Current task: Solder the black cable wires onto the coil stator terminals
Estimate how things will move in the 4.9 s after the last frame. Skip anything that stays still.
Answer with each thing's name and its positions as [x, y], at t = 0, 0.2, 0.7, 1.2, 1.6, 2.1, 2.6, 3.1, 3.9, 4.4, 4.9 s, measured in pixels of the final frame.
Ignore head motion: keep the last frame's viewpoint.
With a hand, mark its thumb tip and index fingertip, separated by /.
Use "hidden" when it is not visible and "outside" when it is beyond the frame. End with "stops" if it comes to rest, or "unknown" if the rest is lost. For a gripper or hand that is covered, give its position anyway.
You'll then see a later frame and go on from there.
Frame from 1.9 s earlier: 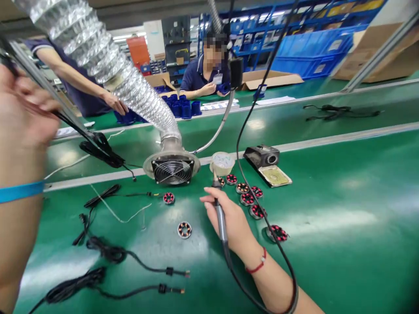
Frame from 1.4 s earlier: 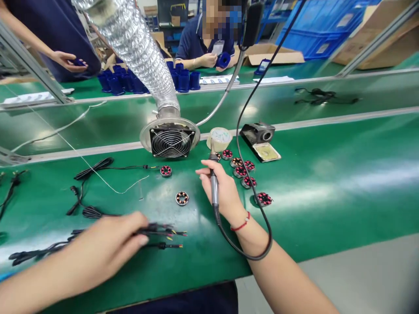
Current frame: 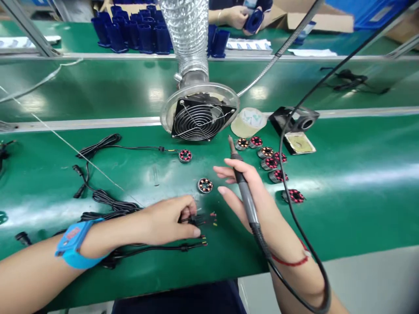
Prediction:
grey soldering iron: [245, 192] [248, 191] [247, 190] [239, 195] [235, 194] [236, 194] [229, 195] [225, 194] [261, 216] [257, 213] [258, 212]
bundled black cable: [118, 206] [108, 197] [124, 194] [128, 190] [130, 189] [130, 189] [134, 191] [122, 189] [129, 188] stops
bundled black cable: [162, 220] [159, 217] [180, 211] [160, 226] stops
left hand: [200, 234]/[193, 221] [192, 184]/[186, 188] [192, 224]/[187, 230] [196, 190]/[189, 196] [197, 192]/[190, 215] [194, 179]/[188, 190] [200, 192]/[193, 199] [198, 186]/[187, 192] [190, 186]/[187, 192] [186, 185]/[186, 191] [185, 185]/[186, 189]
right hand: [219, 188]/[222, 163] [220, 185]/[225, 161] [221, 180]/[230, 160] [212, 188]/[223, 165] [207, 190]/[221, 167] [206, 190]/[222, 168] [201, 196]/[214, 172] [210, 189]/[212, 169] [223, 198]/[226, 197] [225, 197]/[226, 198] [228, 196]/[228, 193]

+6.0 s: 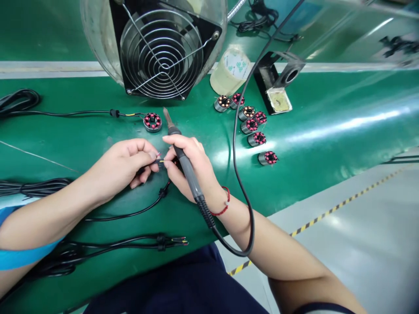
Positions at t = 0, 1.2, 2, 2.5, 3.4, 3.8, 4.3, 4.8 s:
grey soldering iron: [186, 166] [184, 165] [244, 206] [243, 206] [230, 188] [185, 172] [186, 170] [192, 168]
bundled black cable: [39, 188] [49, 187] [65, 184] [70, 184] [68, 184] [71, 185] [64, 185] [63, 188]
right hand: [170, 159]/[160, 144] [169, 156]/[155, 142] [200, 187]/[203, 183] [199, 188]/[203, 182] [192, 174]/[191, 157] [171, 159]/[156, 142] [175, 156]/[165, 142] [170, 159]/[163, 140]

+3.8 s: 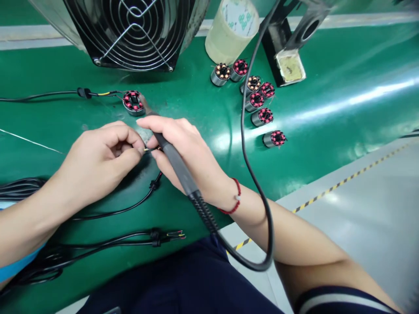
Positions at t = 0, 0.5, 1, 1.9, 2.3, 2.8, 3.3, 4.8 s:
grey soldering iron: [175, 161] [176, 160] [182, 156] [201, 157] [191, 154] [174, 154] [237, 178] [251, 174]
copper coil stator: [157, 144] [160, 141] [162, 147] [163, 140] [160, 138] [155, 138] [162, 137] [162, 137]
bundled black cable: [23, 189] [13, 190] outside outside outside outside outside [29, 185]
right hand: [157, 147]/[136, 128] [161, 144]/[146, 126] [155, 147]/[143, 124] [173, 140]/[162, 133] [169, 149]/[152, 136] [154, 144]/[136, 133] [185, 155]/[172, 129] [195, 164]/[196, 137]

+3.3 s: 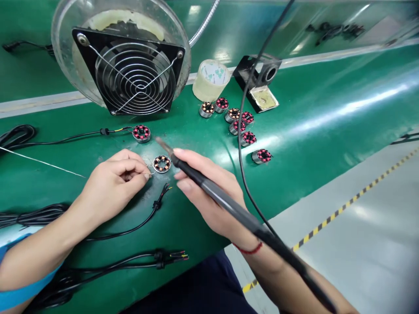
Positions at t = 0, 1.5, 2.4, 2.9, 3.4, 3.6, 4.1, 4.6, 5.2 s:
grey soldering iron: [219, 195] [228, 192] [168, 173] [234, 192] [232, 208] [231, 207] [232, 207] [232, 202] [174, 178]
bundled black cable: [36, 215] [66, 208] [123, 193] [55, 215] [60, 211] [63, 210] [68, 209] [70, 210] [66, 208]
left hand: [147, 175]/[148, 183] [151, 171]/[149, 181] [145, 173]/[145, 177] [150, 170]/[145, 173] [148, 170]/[146, 176] stops
right hand: [180, 178]/[169, 161] [187, 186]/[185, 166] [152, 164]/[146, 155] [191, 173]/[183, 165] [188, 195]/[197, 192] [188, 195]/[196, 192] [191, 194]/[199, 193] [193, 187]/[196, 184] [164, 162]/[148, 147]

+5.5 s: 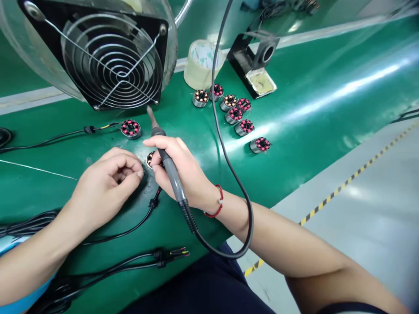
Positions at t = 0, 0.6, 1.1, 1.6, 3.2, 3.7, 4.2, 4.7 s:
grey soldering iron: [170, 170] [161, 172] [151, 175] [148, 169] hidden hidden [211, 130] [219, 140]
copper coil stator: [153, 160] [152, 163] [141, 162] [137, 160] hidden hidden hidden hidden
bundled black cable: [31, 225] outside outside outside hidden hidden hidden hidden
black cable with red coil stator: [16, 146] [16, 146] [16, 146] [16, 146] hidden hidden outside hidden
left hand: [141, 171]/[139, 176] [136, 169]/[125, 174] [152, 172]/[136, 175] [143, 169]/[131, 176] unknown
right hand: [160, 163]/[143, 145] [150, 172]/[136, 149] [142, 168]/[125, 149] [141, 164]/[125, 139] unknown

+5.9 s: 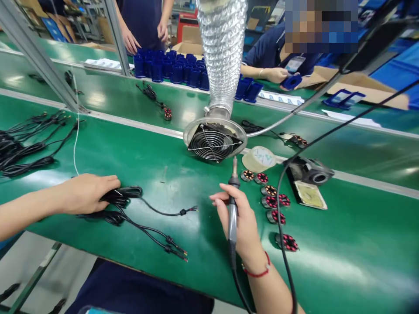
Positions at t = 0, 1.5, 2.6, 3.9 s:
grey soldering iron: [233, 214] [252, 185] [206, 206] [212, 206]
copper coil stator: [247, 175] [245, 174] [198, 195] [201, 195]
bundled black cable: [128, 194] [137, 179] [136, 167] [136, 167]
bundled black cable: [115, 212] [131, 184] [162, 195] [162, 195]
left hand: [106, 198]/[114, 192] [161, 200]/[151, 203] [194, 189]/[186, 198] [201, 190]/[189, 190]
right hand: [219, 202]/[218, 190] [247, 184]/[243, 171] [194, 200]/[200, 182] [198, 200]/[203, 186]

